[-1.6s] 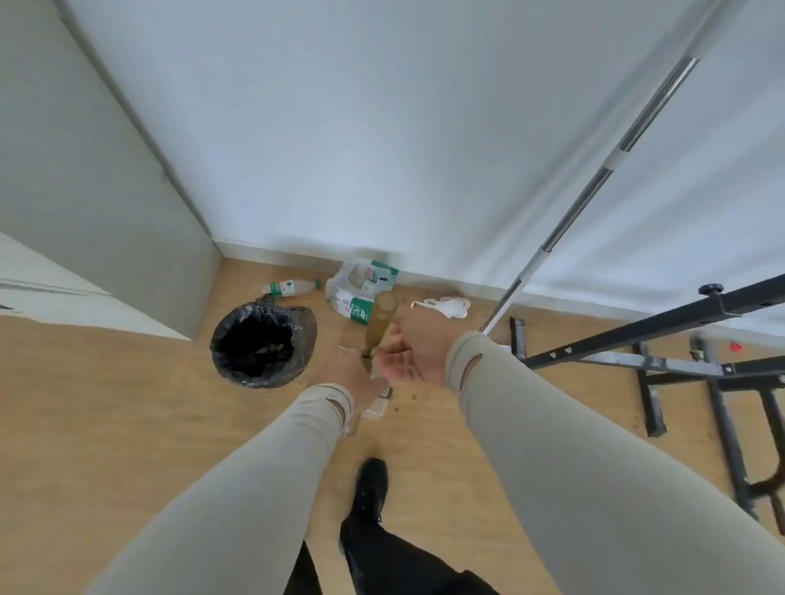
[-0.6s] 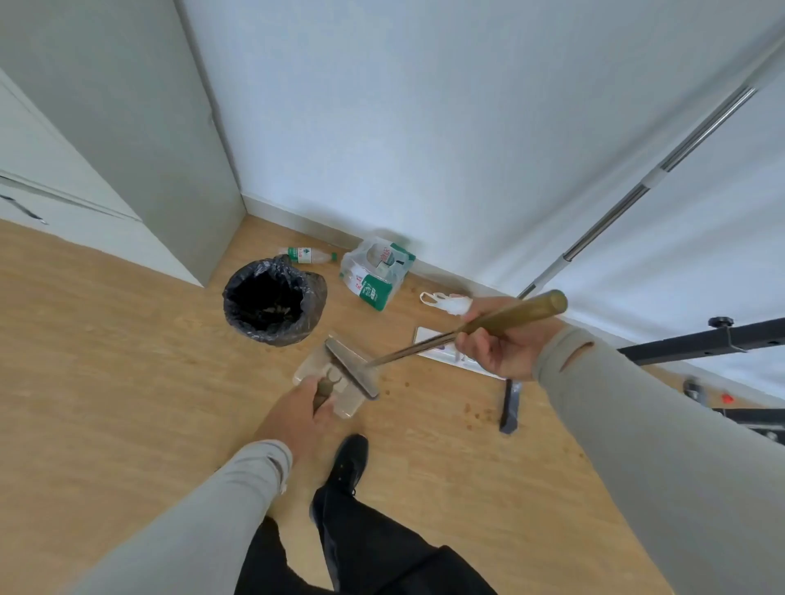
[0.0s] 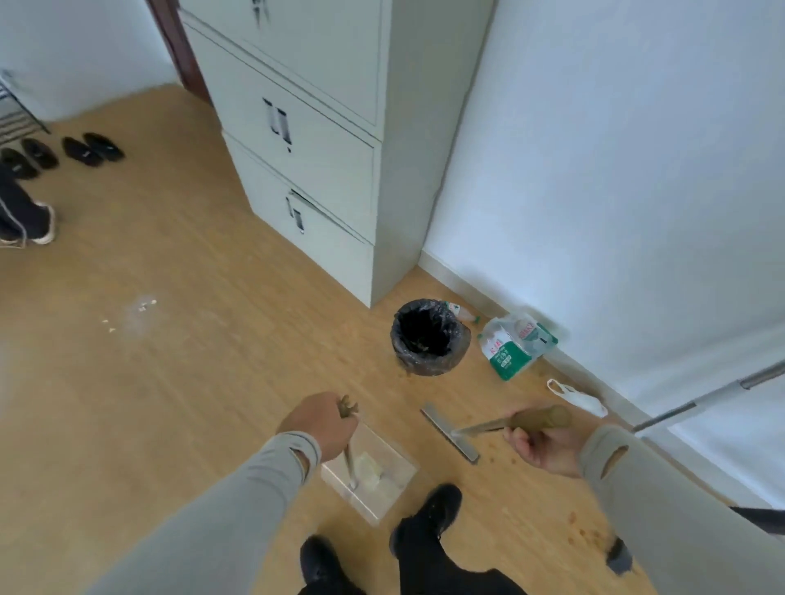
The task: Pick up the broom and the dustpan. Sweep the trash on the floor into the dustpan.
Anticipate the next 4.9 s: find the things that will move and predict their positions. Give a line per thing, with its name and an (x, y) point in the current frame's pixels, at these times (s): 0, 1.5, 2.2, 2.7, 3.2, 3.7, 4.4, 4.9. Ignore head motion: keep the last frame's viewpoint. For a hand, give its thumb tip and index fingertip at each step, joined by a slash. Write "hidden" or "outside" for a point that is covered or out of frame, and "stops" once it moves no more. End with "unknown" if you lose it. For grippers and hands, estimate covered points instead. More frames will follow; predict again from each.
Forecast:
long-handled broom: (488, 427) (220, 277) (158, 258) (142, 181) (169, 180) (145, 145) (160, 168) (155, 201)
clear long-handled dustpan: (364, 471) (158, 273) (78, 257) (42, 231) (74, 178) (64, 180) (52, 188) (63, 191)
left hand: (355, 411)/(343, 423) (126, 280)/(114, 291) (62, 261)/(50, 270) (23, 235)/(17, 245) (54, 179)/(49, 187) (48, 189)/(42, 197) (45, 192)/(41, 200) (56, 192)/(53, 202)
right hand: (497, 419)/(502, 423) (224, 298)/(217, 303) (156, 278)/(172, 288) (161, 196)/(155, 197) (170, 186)/(182, 198) (164, 149)/(166, 156) (196, 150)/(195, 161) (167, 211)/(179, 214)

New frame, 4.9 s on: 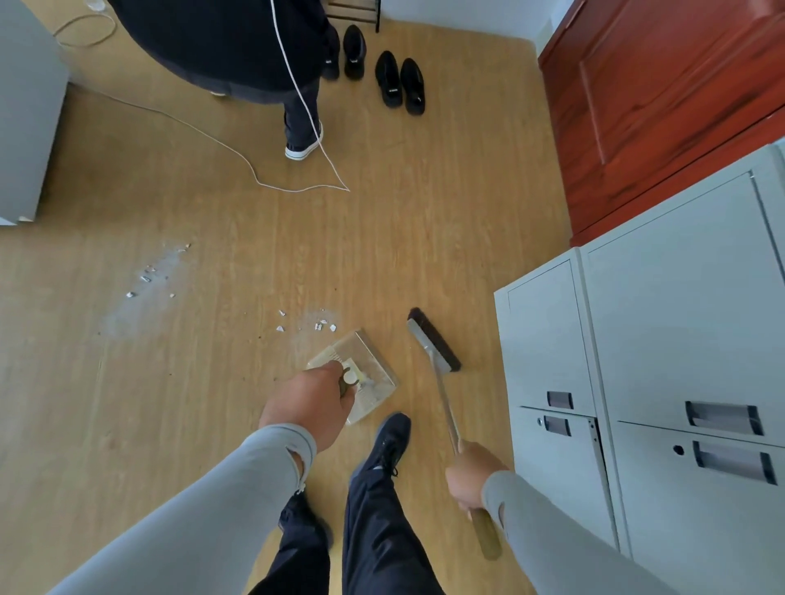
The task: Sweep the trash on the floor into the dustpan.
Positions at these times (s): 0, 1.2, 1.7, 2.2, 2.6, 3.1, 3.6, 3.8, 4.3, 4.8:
long-handled broom: (445, 405) (416, 377) (348, 377) (382, 383) (305, 444) (328, 419) (335, 403) (326, 369) (215, 375) (241, 348)
clear long-handled dustpan: (358, 377) (272, 413) (206, 430) (209, 433) (215, 431) (211, 434) (149, 471) (126, 449) (106, 431) (91, 439)
small pile of white scraps and dust: (315, 325) (315, 325) (220, 361) (232, 374) (221, 345) (242, 342) (242, 342) (242, 342) (242, 342) (210, 351)
left hand: (349, 378)/(334, 389) (225, 433)/(225, 428) (162, 444)/(160, 444) (173, 441)/(173, 446) (191, 433)/(188, 443) (191, 436)/(187, 446) (98, 479)/(104, 480) (72, 463)/(74, 465) (42, 449)/(47, 450) (17, 451)/(9, 466)
right hand: (457, 481)/(461, 457) (447, 428)/(438, 420) (392, 425)/(385, 396) (434, 432)/(415, 418) (351, 496)/(350, 477) (361, 473)/(363, 463) (375, 461)/(379, 421) (347, 403)/(345, 408) (246, 402)/(239, 404) (291, 375)/(290, 355)

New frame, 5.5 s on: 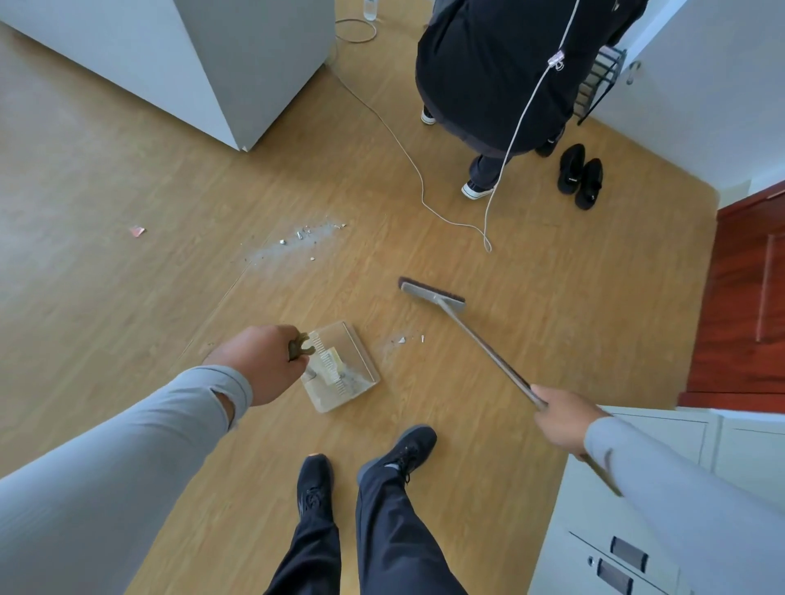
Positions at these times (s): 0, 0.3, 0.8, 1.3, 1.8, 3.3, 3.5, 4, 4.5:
long-handled broom: (493, 353) (435, 393) (463, 385) (445, 412) (437, 385) (389, 507) (287, 504) (355, 426) (351, 359)
clear long-handled dustpan: (334, 367) (346, 358) (331, 357) (332, 355) (354, 333) (223, 403) (208, 400) (192, 371) (248, 318)
left hand: (301, 351)/(292, 356) (326, 337)/(317, 343) (311, 336)/(301, 341) (310, 336)/(301, 341) (319, 332)/(310, 334) (173, 388)/(164, 389) (164, 394)/(156, 396) (139, 358)/(140, 357) (220, 302)/(213, 307)
right hand: (541, 412)/(532, 385) (442, 456)/(443, 445) (494, 447)/(493, 410) (498, 473)/(493, 439) (455, 445)/(446, 439) outside/(369, 573) (247, 568)/(232, 569) (355, 497)/(372, 471) (354, 414)/(359, 407)

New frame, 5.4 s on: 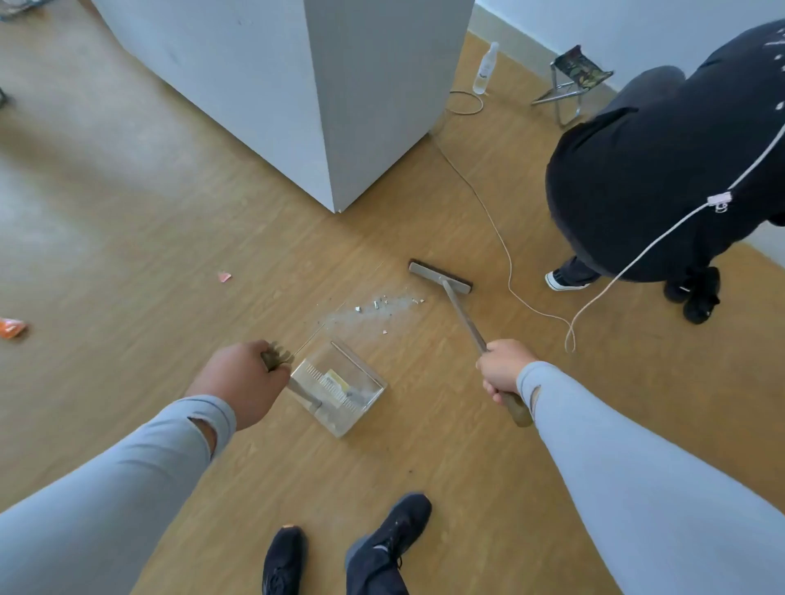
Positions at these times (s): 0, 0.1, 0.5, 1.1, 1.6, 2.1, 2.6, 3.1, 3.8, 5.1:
long-handled broom: (469, 325) (459, 322) (458, 390) (430, 389) (423, 382) (385, 424) (416, 412) (405, 420) (318, 278) (404, 367)
clear long-handled dustpan: (334, 389) (336, 385) (329, 385) (309, 376) (301, 374) (304, 390) (302, 384) (256, 387) (199, 353) (218, 343)
long patch of white scraps and dust: (373, 310) (373, 310) (349, 319) (369, 337) (338, 316) (332, 318) (332, 318) (332, 318) (332, 318) hidden
left hand: (282, 363)/(270, 371) (283, 365)/(272, 373) (286, 361)/(276, 369) (275, 357)/(268, 362) (274, 352)/(266, 360) (276, 356)/(269, 364) (277, 359)/(270, 362) (234, 373)/(234, 377) (132, 372)/(125, 379) (149, 359)/(132, 371)
right hand: (491, 368)/(480, 367) (488, 371)/(476, 376) (521, 448)/(505, 429) (453, 443)/(446, 451) (506, 452)/(493, 417) (437, 480)/(428, 447) (443, 464)/(437, 446) (475, 503)/(475, 462) (387, 299)/(375, 294) (467, 427)/(455, 404)

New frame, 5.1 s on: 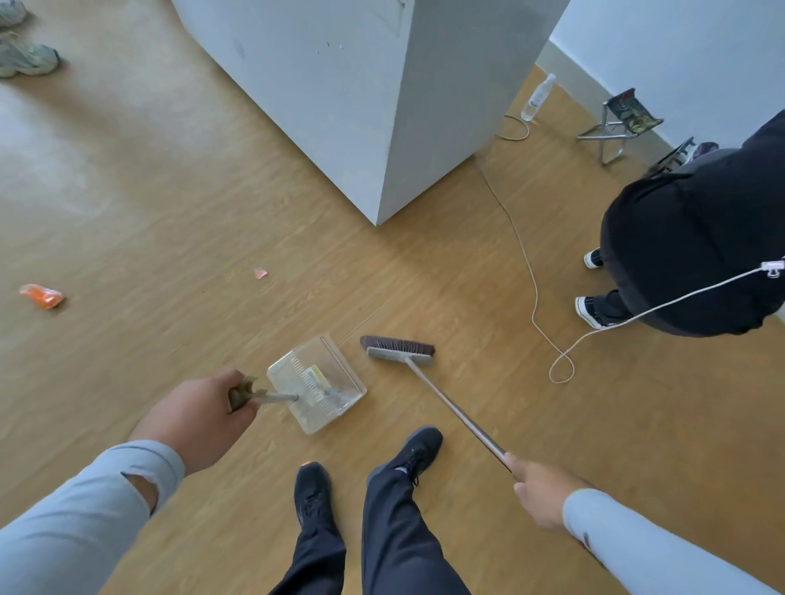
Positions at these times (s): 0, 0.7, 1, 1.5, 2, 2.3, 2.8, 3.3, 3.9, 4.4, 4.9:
long-handled broom: (457, 411) (451, 371) (498, 388) (446, 415) (462, 426) (422, 432) (488, 433) (413, 457) (423, 455) (460, 463) (376, 497)
clear long-handled dustpan: (314, 385) (296, 411) (303, 406) (341, 391) (329, 391) (331, 389) (331, 394) (330, 401) (312, 427) (291, 441) (290, 444)
left hand: (255, 397)/(241, 407) (228, 426)/(218, 431) (245, 419)/(233, 428) (312, 376)/(305, 376) (308, 366)/(301, 366) (308, 365)/(301, 363) (310, 371)/(303, 366) (308, 370)/(299, 368) (272, 413)/(264, 409) (250, 439)/(238, 440) (261, 438)/(253, 432)
right hand: (519, 482)/(503, 453) (561, 413)/(510, 389) (608, 443)/(574, 422) (476, 484)/(477, 466) (508, 519)/(506, 471) (438, 504)/(432, 485) (532, 528)/(534, 480) (464, 540)/(449, 496) (445, 535)/(440, 508) (509, 557)/(505, 498) (428, 593)/(423, 534)

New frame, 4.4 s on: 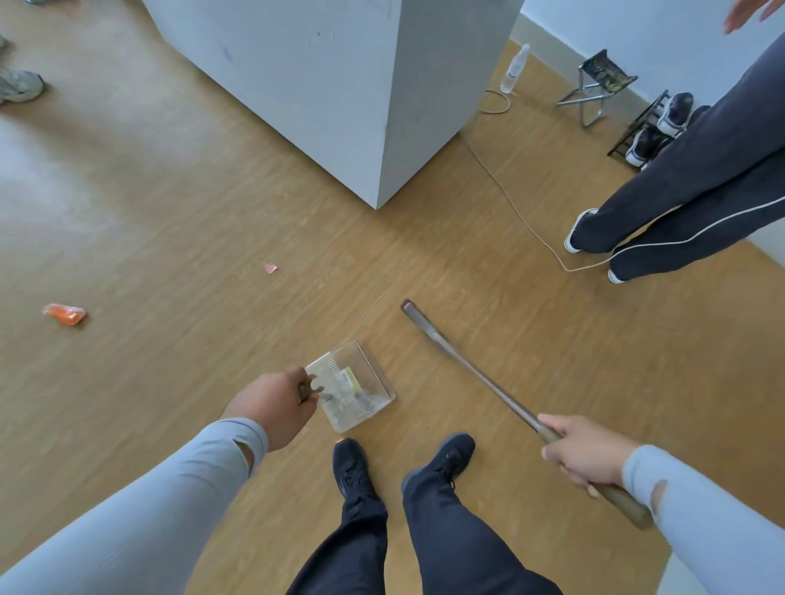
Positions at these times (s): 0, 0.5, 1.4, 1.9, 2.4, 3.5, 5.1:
long-handled broom: (498, 390) (427, 429) (469, 502) (525, 486) (522, 474) outside outside
clear long-handled dustpan: (347, 388) (346, 390) (394, 430) (427, 430) (468, 412) outside outside
left hand: (311, 389)/(301, 392) (320, 387)/(311, 385) (365, 423)/(358, 421) (388, 417)/(380, 414) (442, 405)/(435, 401) outside outside
right hand: (554, 456)/(541, 414) (488, 494)/(473, 455) (493, 532)/(482, 524) (566, 564)/(554, 517) (535, 538)/(523, 523) outside outside

